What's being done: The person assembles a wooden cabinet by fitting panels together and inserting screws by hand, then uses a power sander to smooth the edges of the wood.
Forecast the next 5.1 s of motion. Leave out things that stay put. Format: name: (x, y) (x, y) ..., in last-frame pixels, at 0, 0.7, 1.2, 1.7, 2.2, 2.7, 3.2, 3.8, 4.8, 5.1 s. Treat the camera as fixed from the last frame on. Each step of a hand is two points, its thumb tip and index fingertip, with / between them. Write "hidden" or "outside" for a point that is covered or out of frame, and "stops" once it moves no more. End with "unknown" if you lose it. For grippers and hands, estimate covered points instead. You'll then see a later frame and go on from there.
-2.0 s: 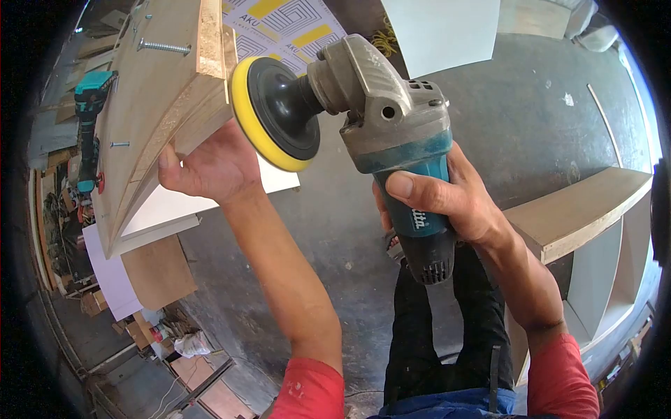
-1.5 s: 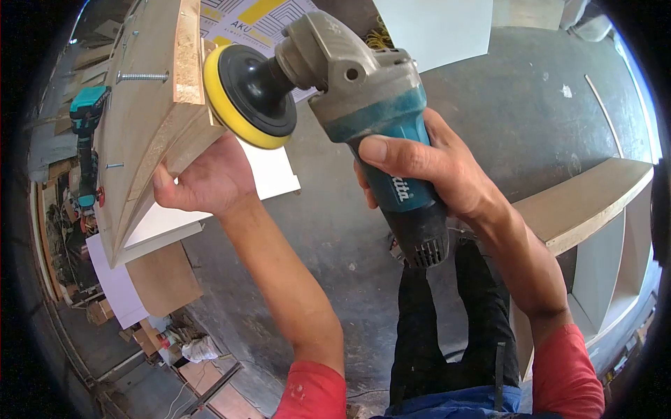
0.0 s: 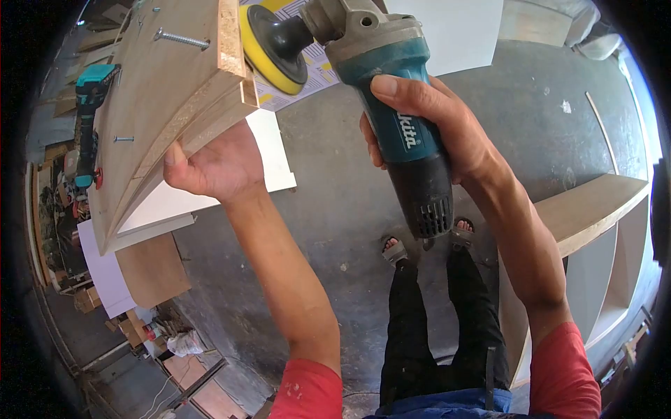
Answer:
teal angle grinder with yellow sanding pad: (382, 71) (409, 156) (425, 185) (448, 185) (442, 173) (411, 196) (420, 128) (412, 93) (399, 91) (394, 66)
left hand: (162, 139)/(155, 77) (168, 137)/(165, 81) (172, 143)/(184, 103) (164, 119)/(129, 103) (155, 125)/(106, 115) (160, 84)/(103, 91) (160, 67)/(103, 103) (184, 153)/(164, 98) (158, 160)/(128, 82) (167, 162)/(127, 90)
right hand: (383, 80)/(370, 120) (407, 169)/(390, 172) (432, 188)/(407, 188) (456, 187)/(431, 183) (448, 180)/(431, 168) (416, 209)/(397, 184) (421, 133)/(404, 128) (417, 92)/(398, 92) (405, 105)/(377, 83) (410, 78)/(372, 60)

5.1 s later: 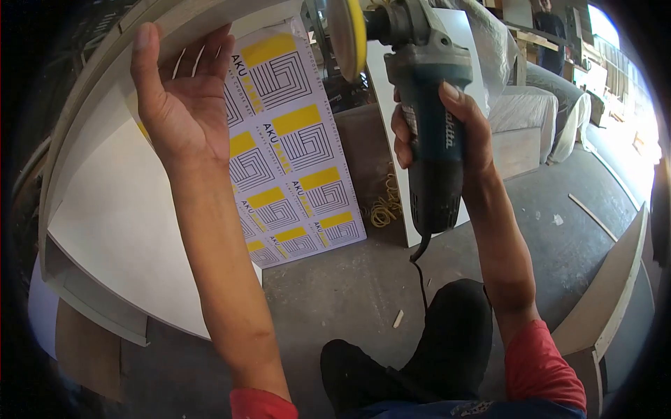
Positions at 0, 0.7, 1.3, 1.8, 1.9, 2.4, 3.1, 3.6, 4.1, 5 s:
teal angle grinder with yellow sanding pad: (429, 89) (416, 69) (423, 71) (425, 69) (429, 68) (434, 69) (422, 64) (433, 92) (423, 72) (433, 91)
left hand: (153, 35)/(167, 34) (146, 33)/(175, 28) (146, 29)/(180, 21) (150, 31)/(179, 21) (149, 33)/(180, 21) (149, 29)/(187, 24) (151, 29)/(174, 27) (147, 29)/(187, 20) (147, 32)/(186, 24) outside/(193, 8)
right hand: (451, 80)/(402, 105) (430, 61)/(380, 80) (444, 56)/(393, 85) (450, 54)/(389, 76) (454, 56)/(389, 75) (456, 61)/(396, 74) (446, 58)/(387, 77) (453, 89)/(401, 95) (439, 71)/(386, 82) (450, 91)/(406, 104)

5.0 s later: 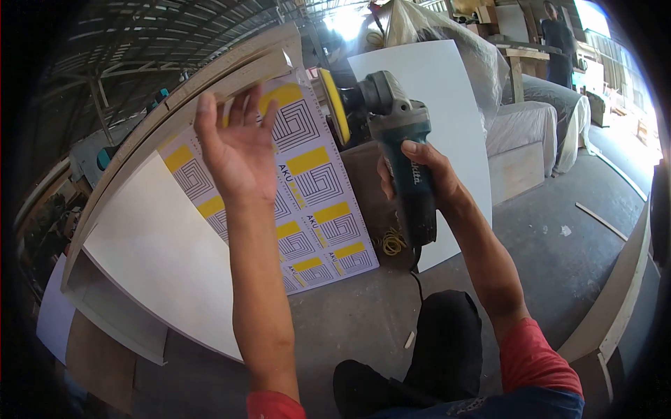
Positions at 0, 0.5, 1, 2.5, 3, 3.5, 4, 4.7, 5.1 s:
teal angle grinder with yellow sanding pad: (399, 141) (397, 136) (382, 130) (387, 134) (380, 131) (375, 127) (388, 138) (380, 130) (378, 128)
left hand: (199, 94)/(215, 86) (228, 88)/(237, 82) (228, 92)/(237, 84) (229, 91)/(240, 82) (229, 93)/(248, 76) (226, 100)/(248, 82) (254, 70)/(243, 74) (255, 50)/(231, 81) (254, 68)/(236, 78)
right hand: (408, 142)/(383, 152) (405, 140)/(377, 145) (388, 129)/(359, 137) (397, 138)/(362, 140) (385, 130)/(357, 135) (386, 122)/(359, 135) (394, 135)/(368, 146) (383, 135)/(358, 140) (385, 132)/(358, 138)

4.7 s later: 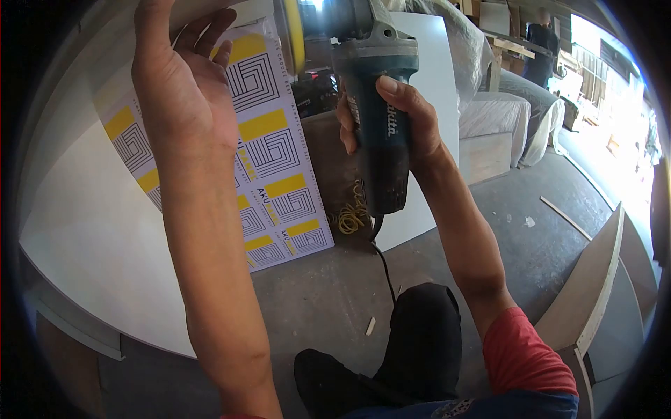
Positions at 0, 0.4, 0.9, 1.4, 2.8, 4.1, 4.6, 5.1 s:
teal angle grinder with yellow sanding pad: (377, 79) (376, 75) (378, 78) (386, 72) (370, 82) (407, 200) (419, 199) (428, 192)
right hand: (386, 83)/(340, 91) (391, 79)/(341, 88) (391, 80)/(342, 88) (404, 80)/(349, 83) (378, 80)/(339, 93) (420, 197)/(384, 200) (430, 191)/(399, 198) (434, 185)/(410, 191)

